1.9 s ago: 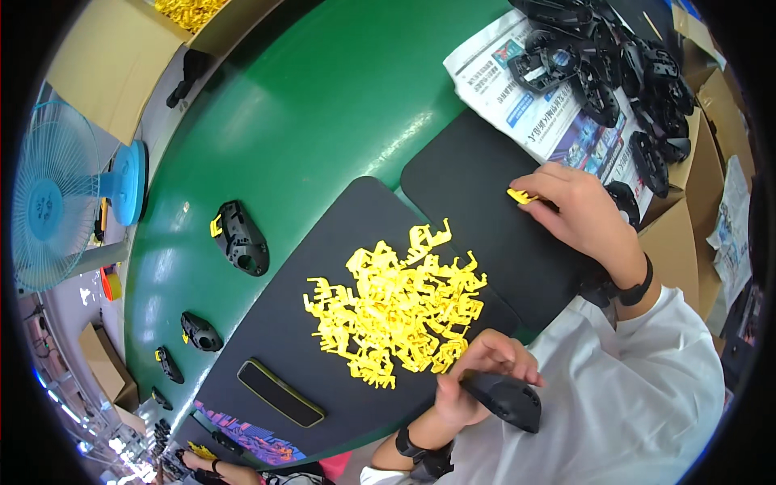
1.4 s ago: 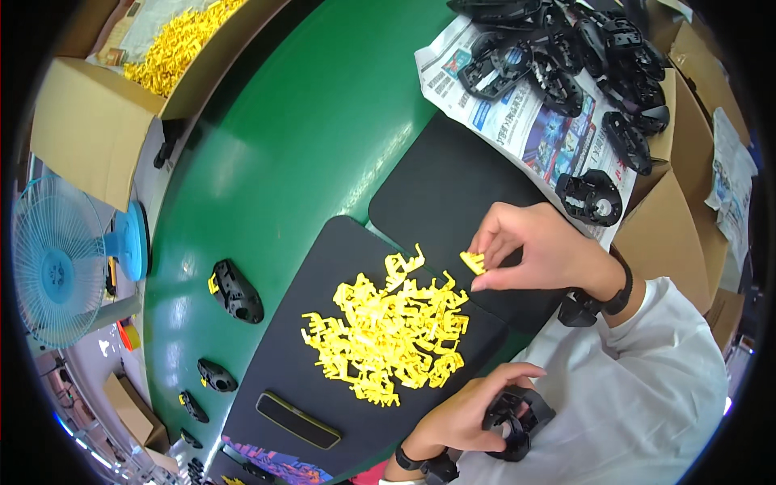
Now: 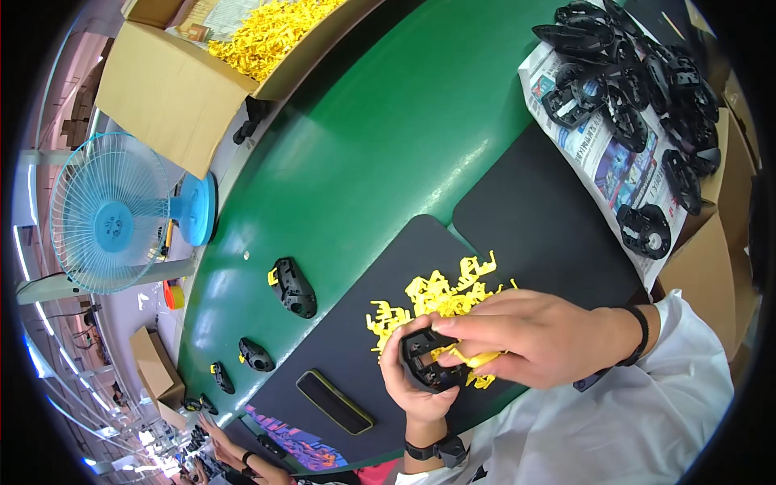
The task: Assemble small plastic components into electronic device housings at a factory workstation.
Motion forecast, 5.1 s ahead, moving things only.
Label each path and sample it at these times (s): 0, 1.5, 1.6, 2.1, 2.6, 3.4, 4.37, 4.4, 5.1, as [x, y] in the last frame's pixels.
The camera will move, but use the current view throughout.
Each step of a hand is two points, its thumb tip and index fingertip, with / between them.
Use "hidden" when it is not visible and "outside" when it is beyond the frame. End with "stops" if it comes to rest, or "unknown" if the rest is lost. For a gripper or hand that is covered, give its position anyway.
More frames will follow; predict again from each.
black plastic mouse housing: [432, 359] [443, 360] [440, 359] [434, 366] [437, 365] [343, 203] [308, 266] [309, 267] [315, 268]
black plastic mouse housing: [644, 230] [644, 230] [644, 230] [644, 230] [644, 230] [638, 209] [540, 285] [538, 286] [488, 360]
small yellow plastic clip: [475, 358] [456, 381] [452, 380] [450, 381] [452, 369] [339, 185] [301, 244] [301, 245] [293, 261]
left hand: [454, 397]/[388, 324] [492, 382]/[405, 349] [488, 380]/[402, 346] [461, 388]/[387, 375] [461, 382]/[400, 372] [311, 250]/[296, 232] [293, 290]/[280, 283] [298, 293]/[279, 287] [471, 420]/[447, 300]
right hand: [477, 373]/[444, 344] [482, 384]/[459, 384] [482, 386]/[460, 386] [491, 393]/[454, 400] [500, 388]/[469, 395] [631, 245]/[625, 221] [537, 305]/[522, 253] [534, 305]/[519, 255] [505, 363]/[466, 333]

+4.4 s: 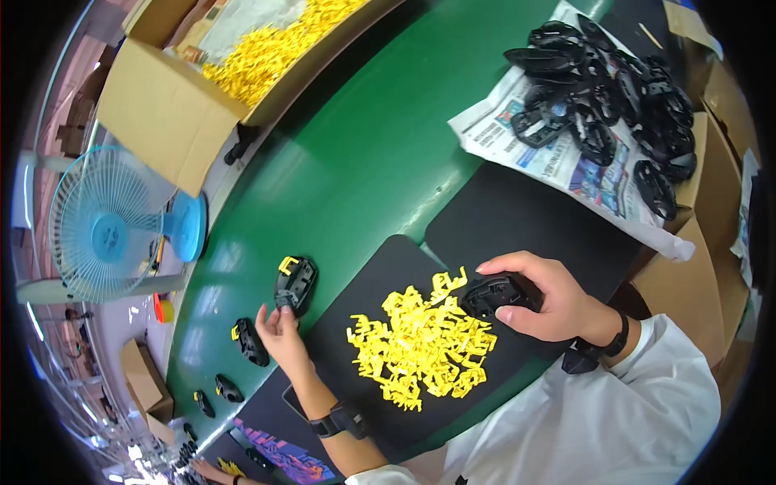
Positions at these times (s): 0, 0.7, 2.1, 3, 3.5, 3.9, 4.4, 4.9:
black plastic mouse housing: [295, 285] [266, 325] stops
black plastic mouse housing: [501, 296] [456, 365] [494, 344] [472, 351] [465, 344] [415, 365] [434, 372] [415, 374]
small yellow plastic clip: [287, 264] [250, 318] stops
small yellow plastic clip: hidden hidden [497, 317] [456, 333] [472, 392] [434, 394] [443, 390] [430, 384]
left hand: [284, 309]/[266, 304] [443, 424]/[421, 313] [498, 369]/[460, 309] [483, 369]/[455, 307] [486, 364]/[441, 315] [449, 395]/[370, 340] [475, 397]/[400, 348] [447, 387]/[380, 364]
right hand: [501, 315]/[483, 268] [475, 370]/[435, 342] [506, 314]/[508, 303] [480, 325]/[470, 323] [487, 377]/[480, 368] [465, 388]/[444, 391] [473, 388]/[455, 392] [473, 393]/[434, 401]

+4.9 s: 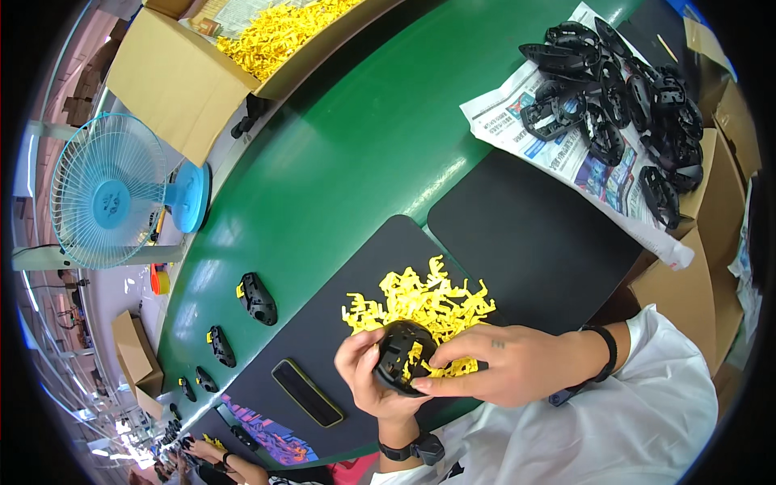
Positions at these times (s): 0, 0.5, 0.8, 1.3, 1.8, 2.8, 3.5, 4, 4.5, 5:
black plastic mouse housing: [406, 358] [404, 336] [314, 260] [273, 284] stops
black plastic mouse housing: [660, 196] [660, 196] [660, 196] [657, 197] [655, 198] [410, 382] [472, 336] [450, 350] [433, 361] [436, 362]
black plastic mouse housing: [603, 136] [603, 136] [603, 136] [616, 146] [609, 155] stops
small yellow plastic clip: [422, 369] [429, 337] [290, 250] [252, 279] stops
small yellow plastic clip: hidden hidden hidden hidden hidden hidden hidden [517, 292] [464, 377] [452, 384]
left hand: [439, 374]/[371, 345] [434, 354]/[361, 314] [279, 253]/[293, 228] [311, 290]/[288, 272] [311, 358]/[300, 333] [362, 401]/[383, 344] [458, 356]/[461, 295] [416, 379]/[436, 311] [439, 402]/[402, 326] [457, 401]/[406, 333]
right hand: [465, 383]/[424, 387] [459, 385]/[422, 361] [609, 213]/[606, 188] [630, 186]/[623, 163] [660, 222]/[662, 198] [458, 278]/[434, 272] [500, 314]/[488, 310] [486, 324]/[500, 306] [466, 382]/[446, 368] [463, 384]/[441, 377]

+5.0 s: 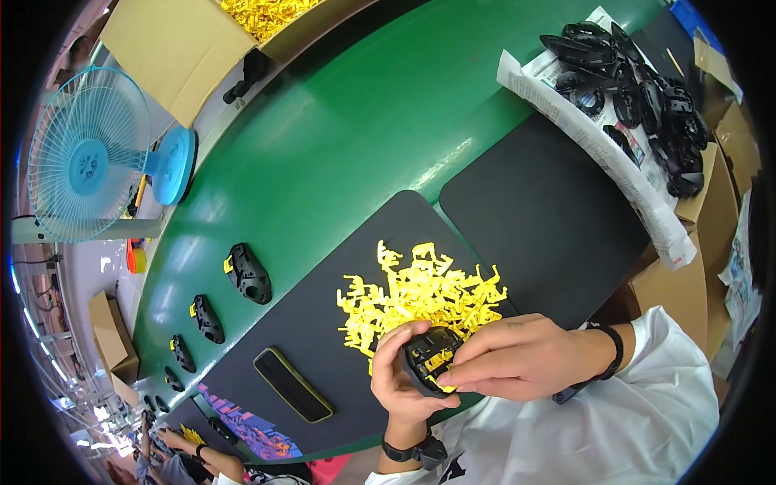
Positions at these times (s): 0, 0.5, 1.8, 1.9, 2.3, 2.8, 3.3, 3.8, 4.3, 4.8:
black plastic mouse housing: [434, 360] [418, 355] [281, 251] stops
black plastic mouse housing: hidden hidden [655, 237] [582, 367] [448, 410] [409, 365] [427, 343] [409, 348] [468, 307] [325, 202]
small yellow plastic clip: [445, 382] [430, 373] [255, 252] stops
small yellow plastic clip: hidden hidden hidden hidden hidden [439, 322] [441, 358] [425, 364] [486, 316] [290, 188]
left hand: [463, 404]/[402, 329] [462, 382]/[385, 339] [352, 321]/[344, 299] [461, 416]/[471, 315] [415, 432]/[455, 358] [419, 391]/[400, 329] [456, 377]/[402, 314] [437, 361]/[370, 338] [447, 351]/[377, 297] [263, 204]/[288, 177]
right hand: [469, 385]/[449, 380] [473, 384]/[435, 390] [679, 246]/[674, 213] [618, 350]/[595, 329] [466, 315]/[450, 306] [460, 330]/[449, 319] [468, 366]/[445, 360] [471, 378]/[429, 382] [487, 375]/[440, 343] [613, 185]/[616, 151]

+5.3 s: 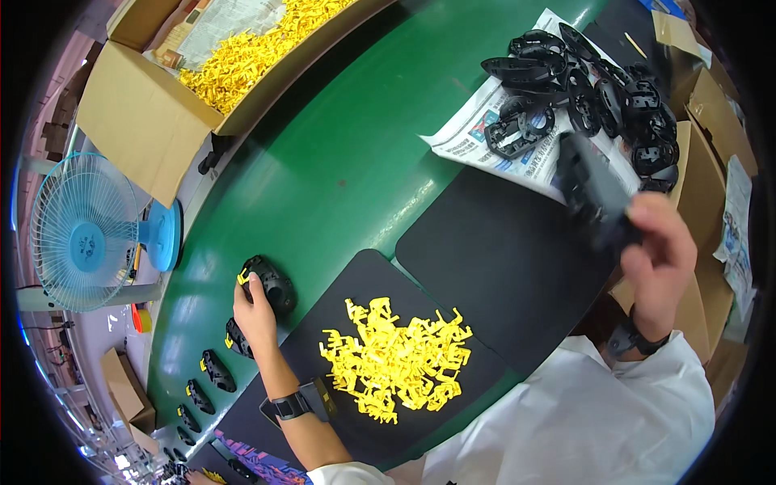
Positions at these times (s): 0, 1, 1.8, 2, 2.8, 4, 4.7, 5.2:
black plastic mouse housing: [269, 286] [255, 309] stops
black plastic mouse housing: [597, 194] [387, 412] [423, 383] [422, 381] [419, 382] [395, 380] [294, 297] [266, 306]
small yellow plastic clip: [244, 278] [238, 304] stops
small yellow plastic clip: hidden [480, 325] [448, 402] [452, 405] [441, 407] [400, 398] hidden hidden
left hand: [251, 274]/[251, 277] [365, 439]/[385, 369] [461, 412]/[398, 354] [461, 409]/[397, 353] [461, 387]/[390, 356] [420, 387]/[362, 364] [263, 279]/[269, 262] [241, 292]/[245, 274]
right hand: [623, 258]/[630, 207] [469, 337]/[456, 324] [455, 400]/[428, 405] [464, 399]/[437, 404] [455, 400]/[430, 403] [449, 396]/[419, 399] [658, 164]/[662, 140] [647, 132]/[653, 99]

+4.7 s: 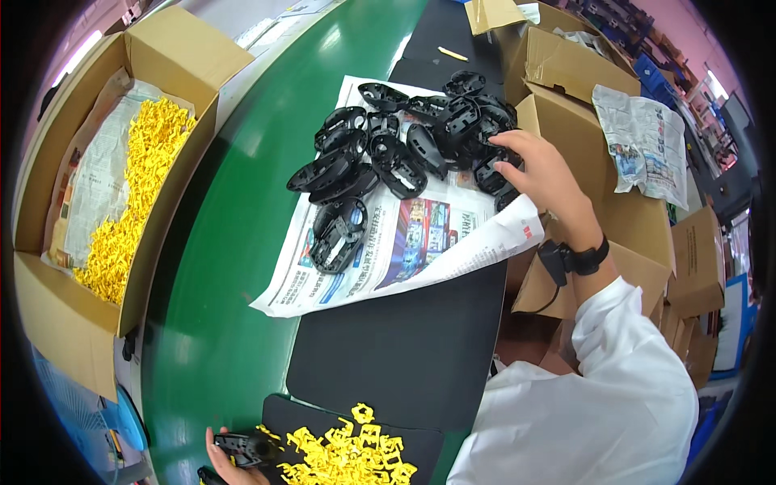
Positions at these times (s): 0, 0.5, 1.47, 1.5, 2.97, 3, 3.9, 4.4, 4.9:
black plastic mouse housing: [246, 447] [232, 460] [207, 454] stops
black plastic mouse housing: hidden hidden hidden hidden [523, 241] [491, 313] outside outside outside
pile of black mouse housings: [418, 139] [409, 147] [393, 190] [392, 190] [391, 197] stops
left hand: [212, 444]/[210, 427] [205, 457]/[200, 442] [254, 448]/[239, 437] [256, 448]/[241, 438] outside/[396, 459] outside/[410, 454] outside outside/[364, 484] outside/[366, 476]
right hand: [503, 167]/[496, 141] [482, 139]/[476, 101] [449, 291]/[411, 264] [450, 293]/[411, 267] [565, 246]/[545, 212] [534, 298]/[515, 268] [257, 460]/[248, 456] outside [368, 479]/[343, 473]

